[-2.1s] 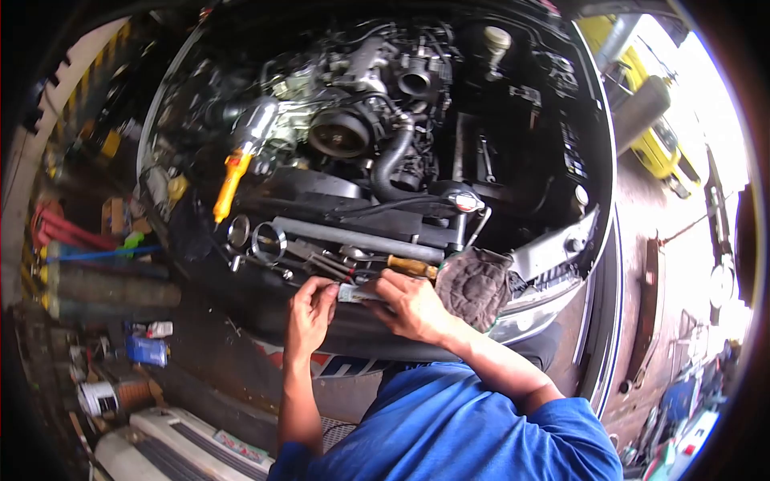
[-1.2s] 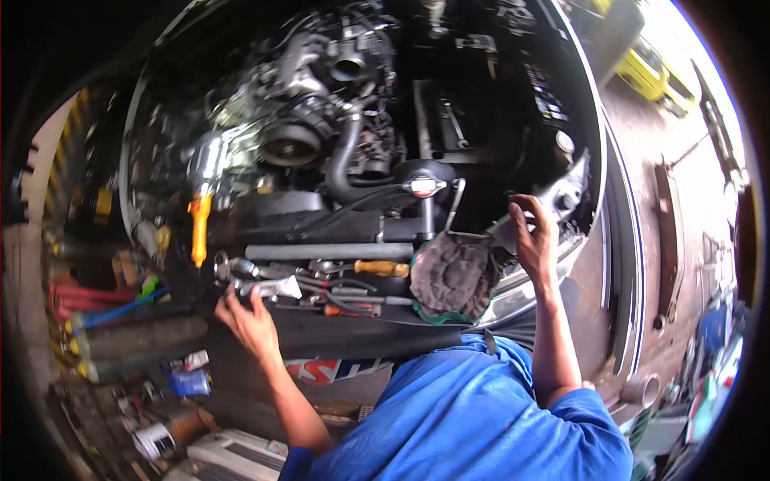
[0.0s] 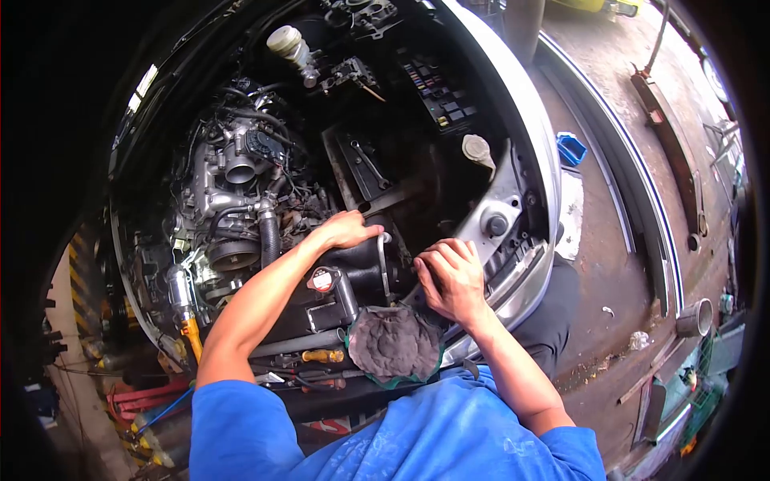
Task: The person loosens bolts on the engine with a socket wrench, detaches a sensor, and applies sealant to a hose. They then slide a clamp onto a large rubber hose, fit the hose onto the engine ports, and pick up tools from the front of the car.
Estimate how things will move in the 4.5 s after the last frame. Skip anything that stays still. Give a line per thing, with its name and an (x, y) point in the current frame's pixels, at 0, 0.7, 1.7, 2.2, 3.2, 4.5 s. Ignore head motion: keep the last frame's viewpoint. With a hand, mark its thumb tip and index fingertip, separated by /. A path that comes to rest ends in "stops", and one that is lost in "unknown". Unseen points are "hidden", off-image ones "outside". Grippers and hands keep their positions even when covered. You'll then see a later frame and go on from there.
large black rubber hose: (359, 247) (345, 227) (301, 221) (276, 220) stops
metal hose clamp ring: (236, 370) (236, 370) (236, 370) (236, 370) (201, 379) (308, 281)
left hand: (383, 230)/(353, 235) (323, 222)/(330, 234) (314, 273)/(312, 237) (278, 265)/(272, 247) (201, 396)/(204, 390) (323, 319)/(288, 295)
right hand: (421, 263)/(425, 260) (419, 261)/(422, 260) (264, 178)/(285, 155) (237, 205)/(267, 178) (322, 327)/(324, 309) (327, 284)/(327, 273)

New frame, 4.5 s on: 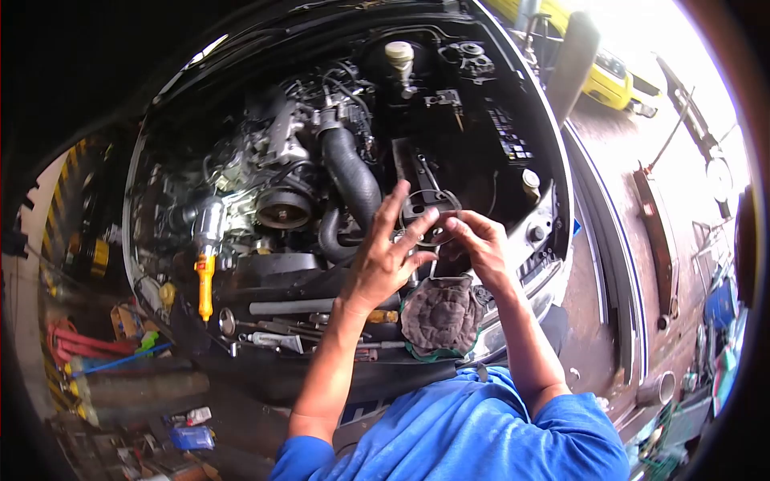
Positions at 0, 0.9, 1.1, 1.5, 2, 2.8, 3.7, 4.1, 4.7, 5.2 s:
large black rubber hose: (356, 183) (360, 189) (372, 184) (391, 165) (406, 183) (413, 193) (357, 192) (352, 198) (352, 197) (360, 201)
metal hose clamp ring: (430, 218) (452, 201) (439, 174) (418, 128) (424, 127) (433, 139) (353, 185) (346, 196) (350, 191) (360, 217)
left hand: (430, 254)/(438, 210) (365, 154)/(317, 136) (387, 161)/(340, 127) (409, 172)/(375, 125) (423, 127)/(410, 115) (441, 147)/(424, 123) (353, 156)/(339, 149) (367, 161)/(360, 157) (359, 146)/(354, 151) (355, 141)/(356, 154)
right hand: (451, 220)/(440, 219) (475, 204)/(463, 209) (460, 177)/(449, 181) (430, 129)/(426, 128) (441, 142)/(434, 130) (442, 155)/(440, 139) (352, 167)/(353, 167) (349, 170)/(350, 164) (351, 163)/(354, 162) (363, 189)/(368, 185)

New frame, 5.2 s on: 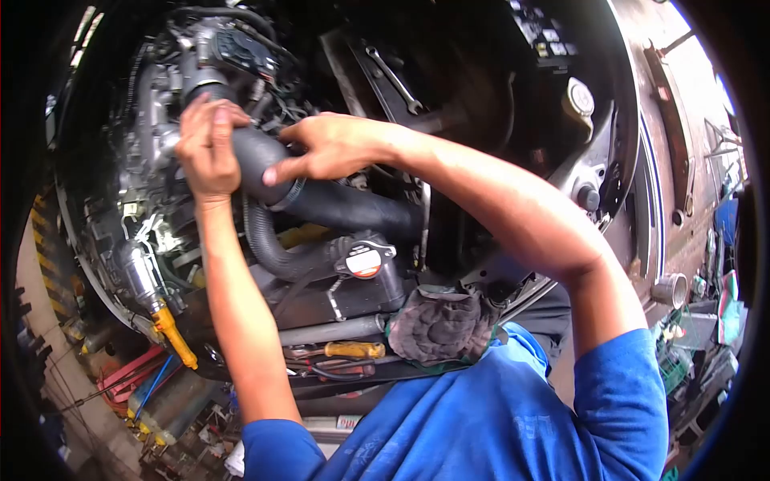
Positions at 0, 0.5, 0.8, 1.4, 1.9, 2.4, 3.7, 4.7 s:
large black rubber hose: (279, 186) (281, 176) (264, 169) (264, 174) (273, 187) (256, 176) (259, 167) (267, 163)
left hand: (220, 108)/(239, 118) (229, 112)/(247, 117) (239, 110)/(174, 93) (221, 118)/(160, 91) (193, 99)/(193, 96) (171, 101)/(213, 95) (197, 108)/(235, 103) (419, 230)/(409, 208)
right hand: (268, 184)/(288, 145) (275, 196)/(304, 168) (262, 187)/(285, 159) (261, 189)/(280, 156) (246, 196)/(271, 154) (247, 194)/(269, 152) (249, 187)/(266, 132) (256, 182)/(272, 163)

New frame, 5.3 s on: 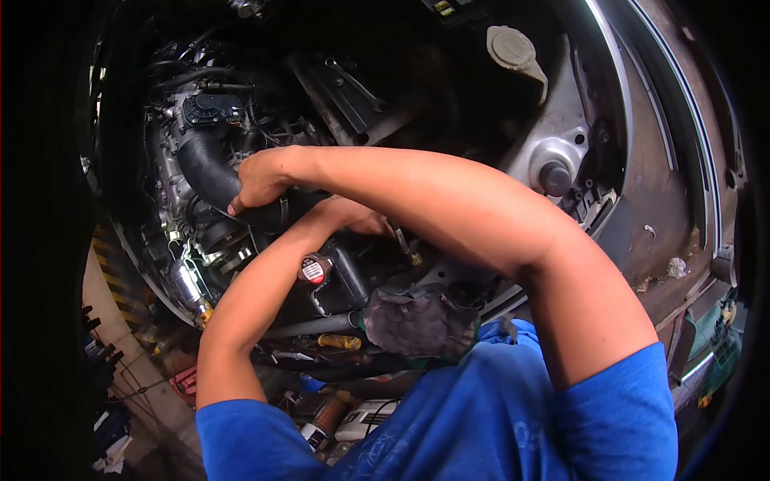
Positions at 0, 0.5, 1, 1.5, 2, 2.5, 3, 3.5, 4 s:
left hand: (394, 231)/(399, 200) (391, 234)/(399, 212) (387, 221)/(395, 195) (221, 188)/(174, 197) (207, 196)/(190, 191) (270, 402)/(267, 392) (300, 378)/(294, 373) (313, 376)/(306, 374) (273, 379)/(274, 373)
right hand: (229, 217)/(256, 192) (226, 217)/(259, 189) (233, 216)/(265, 188) (223, 231)/(240, 191) (221, 217)/(241, 181) (236, 161)/(255, 129) (348, 388)/(345, 382) (352, 369)/(333, 362) (374, 362)/(359, 350)

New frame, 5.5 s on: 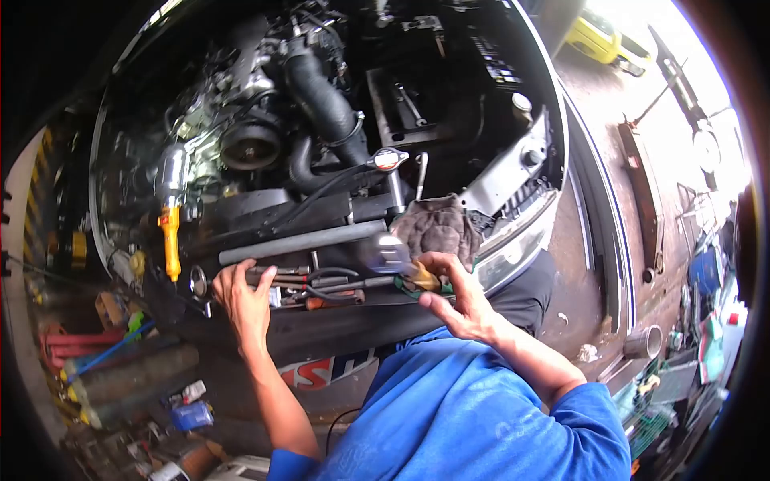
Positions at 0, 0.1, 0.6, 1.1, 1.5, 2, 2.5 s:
ratchet wrench with yellow-brown handle: (404, 265) (459, 261) (457, 327) (474, 317) (514, 237) (537, 166) (544, 183)
metal socket extension bar: (279, 271) (278, 274) (333, 300) (418, 318) (491, 247) (493, 174) (491, 193)
left hand: (271, 272)/(251, 264) (272, 277)/(252, 268) (303, 308)/(299, 292) (411, 315)/(406, 312) (489, 262)/(478, 257) (485, 183)/(481, 189) (484, 194)/(498, 221)
right hand: (418, 300)/(423, 264) (432, 299)/(436, 266) (456, 346)/(447, 302) (488, 312)/(448, 307) (523, 220)/(495, 237) (537, 160)/(495, 146) (529, 195)/(488, 161)

